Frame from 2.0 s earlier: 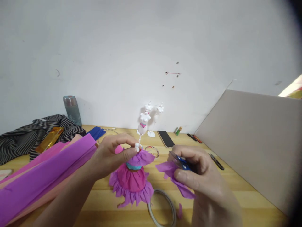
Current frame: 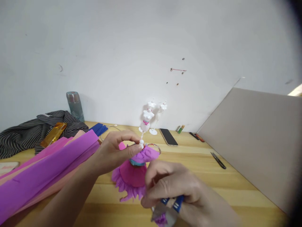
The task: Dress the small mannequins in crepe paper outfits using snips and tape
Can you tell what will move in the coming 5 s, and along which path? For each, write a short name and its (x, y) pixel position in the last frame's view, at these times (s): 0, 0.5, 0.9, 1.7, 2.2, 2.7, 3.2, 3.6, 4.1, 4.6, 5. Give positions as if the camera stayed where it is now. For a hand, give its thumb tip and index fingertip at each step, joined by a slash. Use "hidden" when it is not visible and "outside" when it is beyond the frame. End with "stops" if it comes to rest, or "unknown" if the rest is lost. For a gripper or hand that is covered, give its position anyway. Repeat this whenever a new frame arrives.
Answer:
blue-handled thread snips: (169, 207) (170, 204) (187, 175) (172, 156) (157, 151) (154, 151) (151, 153) (152, 153) (153, 154) (157, 154) (157, 155)
small mannequin in pink skirt and teal bodice: (134, 170) (134, 169) (135, 170) (137, 171) (136, 179) (136, 180) (137, 180) stops
pointed purple crepe paper piece: (160, 220) (145, 191) (141, 210) stops
ruffled purple crepe paper piece: (147, 154) (146, 153) (147, 154) (144, 157) (143, 167) (143, 167) (141, 168) (141, 167) (144, 168) (144, 169) (146, 170)
left hand: (142, 146)/(142, 149) (142, 145)/(141, 149) (143, 145)/(142, 149) (143, 147)/(143, 153) (142, 154)/(143, 157) (140, 155)/(145, 159) (141, 155)/(146, 158) (141, 153)/(146, 158) (142, 154)/(147, 158) (144, 155)/(146, 158) (145, 155)/(147, 158)
right hand: (153, 204)/(139, 216) (151, 202)/(139, 210) (157, 172)/(154, 163) (153, 151)/(152, 154) (156, 156)/(149, 152) (154, 158)/(147, 148) (151, 161)/(144, 152) (151, 160)/(145, 155) (153, 160)/(148, 159) (155, 161)/(149, 154) (155, 163)/(150, 156)

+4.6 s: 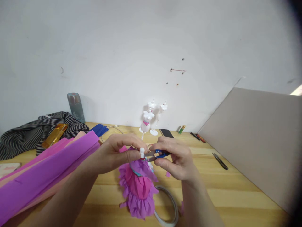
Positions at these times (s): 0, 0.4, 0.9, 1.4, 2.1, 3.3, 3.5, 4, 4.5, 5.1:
blue-handled thread snips: (157, 154) (157, 156) (155, 155) (161, 153) (165, 155) (168, 187) (178, 207) (164, 220) (155, 220) (156, 210)
small mannequin in pink skirt and teal bodice: (138, 179) (139, 180) (139, 178) (138, 174) (137, 171) (124, 167) (124, 170) (127, 171) stops
ruffled purple crepe paper piece: (144, 169) (146, 170) (148, 170) (148, 163) (145, 156) (127, 192) (130, 209) (133, 222) (119, 225) (119, 225)
left hand: (143, 155)/(146, 158) (145, 156)/(147, 159) (145, 154)/(148, 157) (144, 152)/(145, 153) (141, 149)/(143, 151) (129, 141)/(126, 145) (132, 142)/(131, 145) (135, 143)/(140, 132) (131, 147)/(134, 147) (135, 138)/(139, 141)
right hand: (155, 161)/(149, 155) (155, 164)/(150, 156) (155, 161)/(151, 159) (158, 157)/(155, 152) (151, 157)/(149, 154) (145, 186)/(148, 195) (156, 200)/(151, 214) (160, 216)/(153, 226) (152, 216)/outside (148, 203)/(142, 220)

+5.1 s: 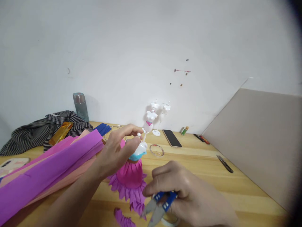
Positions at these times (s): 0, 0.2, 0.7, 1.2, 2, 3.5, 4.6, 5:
blue-handled thread snips: (159, 206) (173, 160) (157, 143) (157, 135) (175, 142) (236, 180) (164, 155) (158, 161)
ruffled purple crepe paper piece: (124, 219) (124, 219) (124, 219) (124, 219) (124, 219) (129, 226) (125, 222) (125, 222)
left hand: (139, 137)/(144, 139) (135, 137)/(138, 138) (137, 143)/(137, 142) (139, 149)/(139, 150) (133, 138)/(136, 144) (124, 222)/outside (129, 144)/(136, 141) (129, 145)/(137, 134)
right hand: (152, 199)/(146, 215) (156, 157)/(151, 158) (144, 144)/(143, 144) (143, 141)/(148, 148) (161, 148)/(165, 161) (209, 175)/(202, 194) (153, 155)/(146, 144) (145, 156)/(140, 148)

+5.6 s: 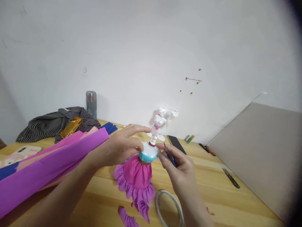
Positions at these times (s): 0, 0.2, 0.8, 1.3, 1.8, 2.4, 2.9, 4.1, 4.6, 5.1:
blue-handled thread snips: (170, 156) (170, 156) (171, 158) (186, 157) (183, 151) (187, 146) (189, 143) (183, 142) (182, 167) (158, 186)
small mannequin in pink skirt and teal bodice: (143, 166) (143, 165) (142, 165) (148, 167) (149, 167) (157, 162) (160, 160) (159, 152) stops
teal pleated paper bow: (125, 157) (125, 157) (125, 157) (125, 157) (125, 157) (125, 156) (133, 147) (123, 153) (145, 194) (118, 143)
small pink crepe paper sheet: (125, 145) (125, 145) (125, 145) (125, 145) (125, 145) (127, 144) (146, 137) (133, 140) (155, 178) (125, 189)
left hand: (137, 146)/(142, 155) (138, 146)/(138, 155) (136, 145)/(137, 155) (128, 128)/(126, 134) (131, 153)/(131, 148) (130, 152)/(129, 150) (133, 148)/(127, 142) (118, 153)/(120, 147) (134, 192)/(140, 194) (112, 140)/(113, 138)
right hand: (157, 153)/(156, 147) (157, 152)/(155, 147) (159, 154)/(157, 150) (166, 153)/(170, 149) (166, 149)/(166, 144) (173, 145)/(172, 140) (174, 142)/(172, 138) (173, 140)/(168, 134) (166, 165)/(158, 154) (141, 178)/(129, 179)

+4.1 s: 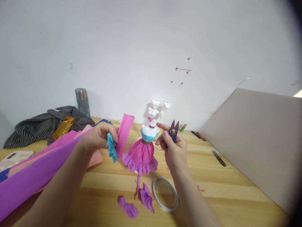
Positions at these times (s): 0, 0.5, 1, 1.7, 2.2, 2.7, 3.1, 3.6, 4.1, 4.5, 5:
blue-handled thread snips: (173, 131) (171, 154) (149, 173) (165, 145) (169, 147) (178, 139) (170, 136) (169, 155) (168, 145) (172, 145) (170, 135)
teal pleated paper bow: (112, 148) (133, 182) (104, 137) (159, 160) (160, 146) (150, 152) (149, 149) (153, 156) (159, 144) (151, 145) (151, 149)
small pink crepe paper sheet: (124, 134) (143, 166) (119, 180) (105, 211) stops
left hand: (110, 148)/(113, 142) (127, 182)/(134, 183) (103, 136)/(104, 134) (143, 158)/(153, 167) (140, 142)/(144, 141) (145, 156)/(143, 159) (141, 153)/(139, 154) (144, 157)/(144, 156) (153, 152)/(153, 149) (151, 153)/(146, 152) (142, 150)/(141, 154)
right hand: (164, 130)/(159, 125) (157, 154)/(148, 145) (134, 169)/(122, 171) (162, 150)/(152, 145) (158, 147)/(161, 144) (166, 138)/(164, 132) (161, 136)/(159, 128) (155, 151)/(152, 146) (158, 146)/(163, 151) (161, 143)/(164, 146) (163, 135)/(159, 127)

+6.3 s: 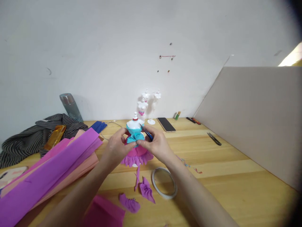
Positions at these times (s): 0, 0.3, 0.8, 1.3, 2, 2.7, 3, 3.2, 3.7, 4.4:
blue-handled thread snips: (148, 134) (147, 134) (146, 136) (144, 138) (147, 137) (146, 136) (152, 136) (153, 133) (153, 129) (199, 118)
left hand: (135, 142)/(133, 136) (135, 143)/(133, 139) (132, 142)/(132, 143) (132, 142)/(132, 141) (136, 143)/(134, 139) (134, 142)/(136, 137) (134, 142)/(134, 135) (136, 143)/(135, 126) (137, 143)/(141, 129) (146, 189)/(149, 195)
right hand: (137, 141)/(136, 133) (137, 140)/(136, 133) (136, 139)/(137, 133) (136, 138)/(136, 132) (136, 140)/(136, 132) (139, 138)/(136, 137) (143, 136)/(140, 127) (145, 134)/(143, 125) (146, 132)/(144, 122) (180, 120)/(179, 114)

